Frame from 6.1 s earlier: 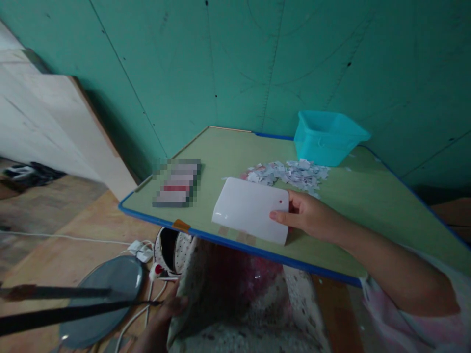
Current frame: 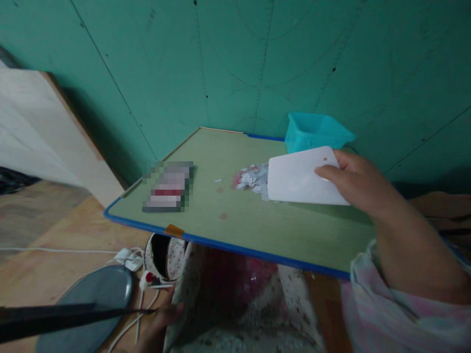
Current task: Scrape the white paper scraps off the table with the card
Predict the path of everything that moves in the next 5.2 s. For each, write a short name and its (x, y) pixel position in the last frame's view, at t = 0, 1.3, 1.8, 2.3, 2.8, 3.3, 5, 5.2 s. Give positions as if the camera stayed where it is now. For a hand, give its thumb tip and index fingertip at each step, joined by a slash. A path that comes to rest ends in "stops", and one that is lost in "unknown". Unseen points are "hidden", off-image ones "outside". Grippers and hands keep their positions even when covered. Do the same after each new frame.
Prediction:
white plastic scraper card: (305, 177) (285, 187) (290, 177) (286, 195) (248, 193) (249, 179) (221, 209) (232, 217)
floral fabric-lined basket: hidden hidden hidden (239, 302) (239, 305) (228, 298) stops
right hand: (315, 168)/(307, 169) (297, 179)/(292, 176) (301, 171)/(294, 166) (302, 201)/(302, 199) (263, 201)/(262, 199) (262, 180)/(265, 185) (245, 211)/(241, 210) (253, 212)/(246, 212)

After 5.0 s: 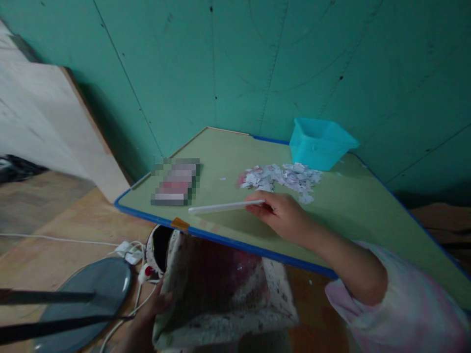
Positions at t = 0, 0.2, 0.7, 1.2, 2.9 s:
white plastic scraper card: (227, 206) (237, 214) (249, 199) (237, 213) (247, 180)
left hand: (175, 293)/(180, 277) (179, 294)/(180, 283) (178, 291)/(182, 266) (184, 293)/(183, 270) unknown
right hand: (250, 208)/(246, 208) (257, 210)/(250, 210) (267, 200)/(266, 201) (255, 213)/(255, 216) (256, 182)/(260, 184)

